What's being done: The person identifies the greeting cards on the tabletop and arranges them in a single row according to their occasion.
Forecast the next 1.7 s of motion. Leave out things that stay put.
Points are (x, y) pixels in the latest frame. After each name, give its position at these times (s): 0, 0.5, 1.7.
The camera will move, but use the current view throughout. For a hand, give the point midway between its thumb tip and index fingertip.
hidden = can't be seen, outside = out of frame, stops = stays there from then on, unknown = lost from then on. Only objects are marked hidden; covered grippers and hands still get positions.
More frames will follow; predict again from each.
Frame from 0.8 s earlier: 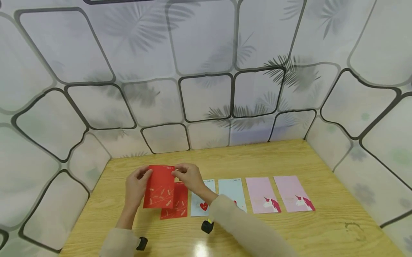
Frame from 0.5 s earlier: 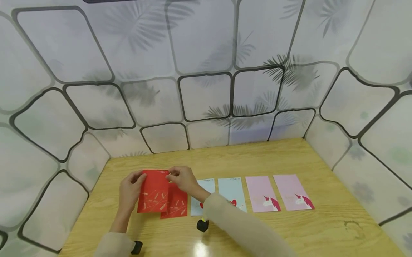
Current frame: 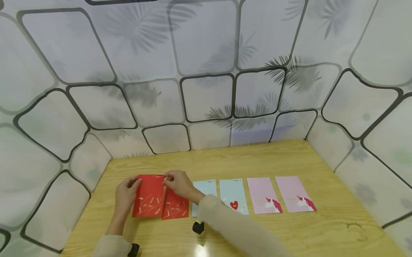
left hand: (140, 177) (139, 181) (142, 186)

